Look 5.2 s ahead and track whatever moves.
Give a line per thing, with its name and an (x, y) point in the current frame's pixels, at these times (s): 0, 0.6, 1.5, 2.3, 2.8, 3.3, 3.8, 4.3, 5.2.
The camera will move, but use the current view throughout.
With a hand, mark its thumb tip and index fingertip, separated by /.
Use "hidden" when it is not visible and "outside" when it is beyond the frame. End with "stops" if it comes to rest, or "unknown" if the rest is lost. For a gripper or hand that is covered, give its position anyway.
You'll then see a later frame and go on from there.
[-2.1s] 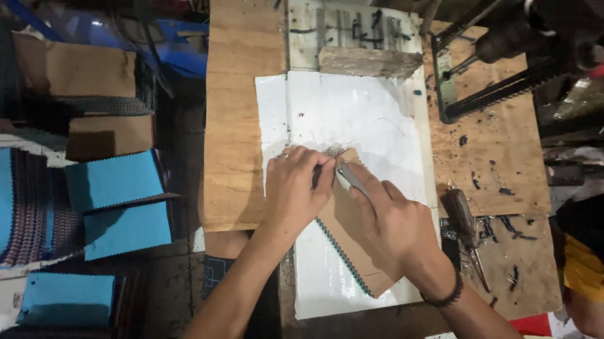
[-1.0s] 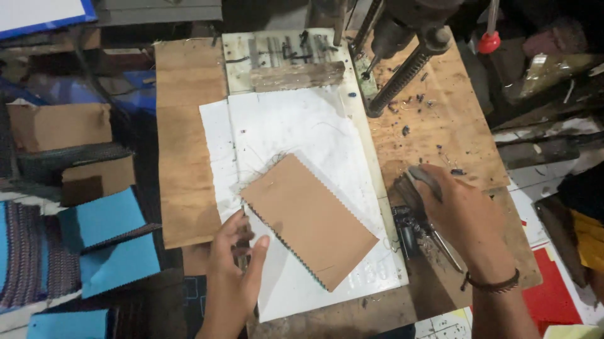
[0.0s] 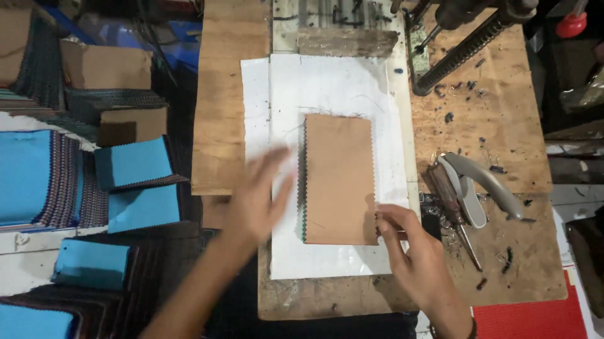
brown-topped fabric swatch bundle: (339, 181) (342, 176) (347, 134) (347, 134) (347, 134) (347, 134) (347, 134) (347, 134) hidden
blue-topped fabric swatch bundle: (143, 208) (143, 208) (143, 208) (143, 208) (139, 215) (153, 217) (155, 212) (54, 267) (356, 193)
left hand: (290, 178)/(290, 151) (311, 246)/(310, 233) (175, 235)/(171, 233) (163, 222)/(156, 221) (166, 222)/(159, 220) (171, 221)/(163, 219) (174, 231)/(164, 228) (100, 264)/(23, 259) (351, 221)/(337, 219)
right hand: (383, 226)/(378, 211) (361, 250)/(357, 239) (138, 240)/(140, 234) (120, 171)/(116, 175) (109, 213)/(105, 221) (133, 207)/(121, 214) (129, 199)/(126, 205) (26, 268)/outside (354, 126)/(345, 124)

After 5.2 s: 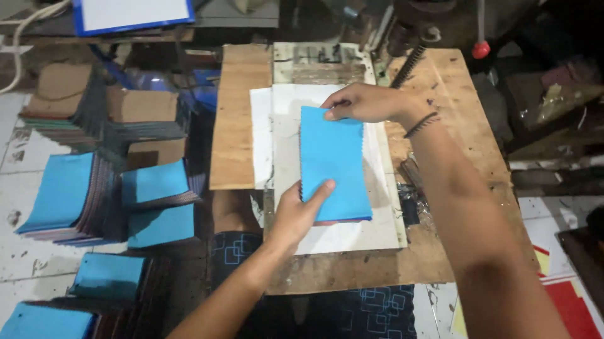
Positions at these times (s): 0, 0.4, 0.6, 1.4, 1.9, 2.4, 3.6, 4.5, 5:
left hand: (329, 180)/(321, 187) (313, 191)/(296, 195) (317, 194)/(313, 207) (315, 197)/(305, 213) (315, 198)/(306, 211) (313, 196)/(306, 213) (314, 172)/(307, 185) (309, 205)/(300, 217) (311, 197)/(299, 212)
right hand: (327, 111)/(322, 113) (325, 132)/(319, 118) (333, 125)/(326, 113) (327, 129)/(329, 118) (351, 187)/(369, 137) (354, 185)/(361, 159) (357, 194)/(372, 168) (356, 197)/(368, 173) (355, 194)/(367, 170)

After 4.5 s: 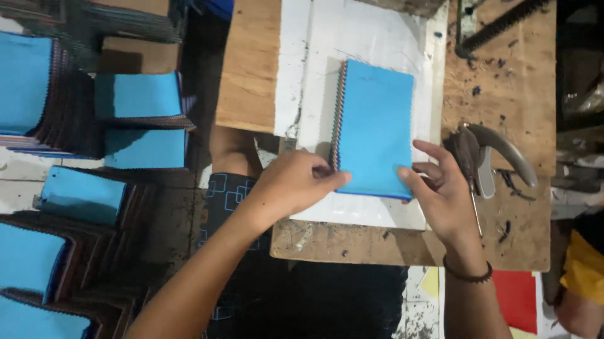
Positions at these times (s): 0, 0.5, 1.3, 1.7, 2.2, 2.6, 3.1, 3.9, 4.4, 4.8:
blue-topped fabric swatch bundle: (376, 129) (379, 124) (390, 128) (390, 129) (389, 128) (388, 128) (390, 126) (391, 123) (388, 126) (387, 128)
left hand: (349, 177)/(327, 184) (352, 166)/(325, 177) (353, 186)/(343, 161) (349, 188)/(352, 175) (341, 199)/(350, 196) (344, 203)/(350, 194) (348, 192)/(354, 188) (357, 177)/(355, 177) (350, 196)/(354, 172) (342, 200)/(348, 182)
right hand: (399, 173)/(417, 145) (399, 170)/(418, 142) (419, 179)/(424, 167) (413, 200)/(415, 188) (410, 198)/(409, 191) (412, 189)/(410, 185) (415, 180)/(413, 175) (414, 180)/(416, 173) (417, 195)/(420, 184) (403, 202)/(410, 191)

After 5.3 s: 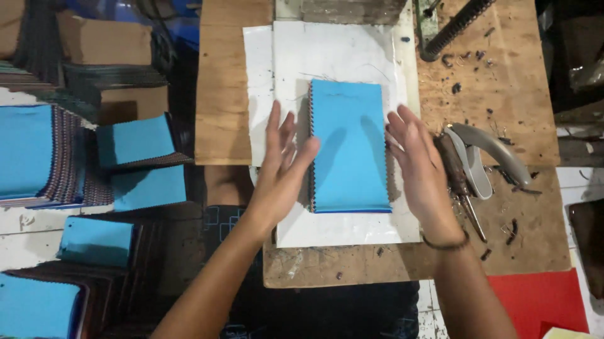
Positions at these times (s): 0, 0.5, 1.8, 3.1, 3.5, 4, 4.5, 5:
left hand: (321, 139)/(274, 106) (333, 119)/(295, 92) (275, 213)/(283, 158) (285, 230)/(293, 200) (301, 241)/(296, 219) (328, 238)/(330, 218) (327, 229)/(331, 209) (306, 242)/(301, 212)
right hand: (414, 125)/(400, 111) (386, 99)/(390, 82) (438, 185)/(428, 137) (395, 201)/(386, 180) (361, 225)/(364, 200) (361, 215)/(357, 197) (364, 180)/(357, 159) (329, 225)/(335, 200)

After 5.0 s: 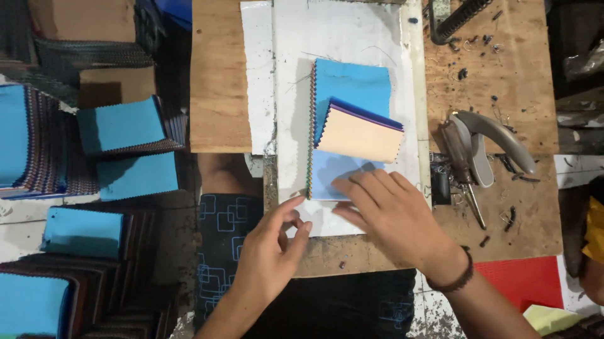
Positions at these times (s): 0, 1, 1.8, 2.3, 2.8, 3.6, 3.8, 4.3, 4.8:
black binder clip: (440, 189) (440, 189) (342, 239) (329, 226) (320, 215) (351, 209) (359, 211) (355, 214) (353, 209)
left hand: (307, 228)/(301, 198) (322, 206)/(320, 191) (335, 243)/(310, 192) (321, 187)/(310, 215) (325, 189)/(298, 208) (327, 187)/(318, 197) (327, 188)/(308, 204) (327, 197)/(311, 215) (351, 160)/(320, 103)
right hand: (332, 211)/(339, 185) (446, 183)/(478, 169) (371, 246)/(352, 233) (342, 249)/(329, 260) (326, 235)/(316, 253) (350, 222)/(335, 241) (356, 221)/(340, 240) (353, 218)/(328, 233) (409, 164)/(414, 133)

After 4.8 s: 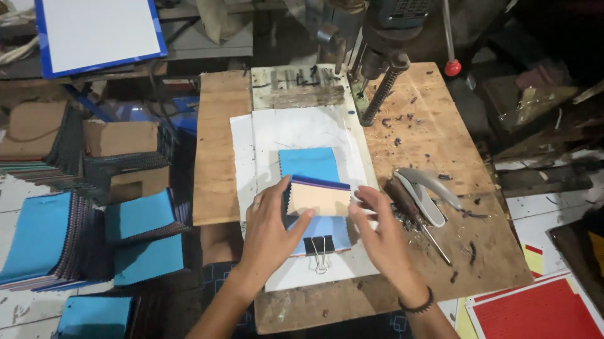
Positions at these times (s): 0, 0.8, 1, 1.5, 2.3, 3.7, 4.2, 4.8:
gray stapler: (425, 193) (414, 181) (421, 189) (315, 207) (300, 202) (301, 205) (406, 207) (421, 195)
blue-topped fabric swatch bundle: (314, 200) (314, 199) (314, 203) (309, 226) (304, 224) (320, 227) stops
black binder clip: (319, 248) (319, 248) (319, 254) hidden hidden hidden hidden (369, 273)
left hand: (312, 212)/(287, 176) (289, 152)/(292, 145) (283, 158)/(286, 152) (274, 193)/(271, 185) (269, 192)/(269, 192) (275, 194)/(274, 200) (278, 153)/(277, 142) (308, 148)/(316, 134)
right hand: (354, 209)/(360, 187) (412, 184)/(421, 168) (417, 185)/(427, 173) (308, 213)/(315, 195) (289, 205)/(276, 185) (294, 207)/(297, 193) (392, 188)/(395, 182) (326, 180)/(315, 159)

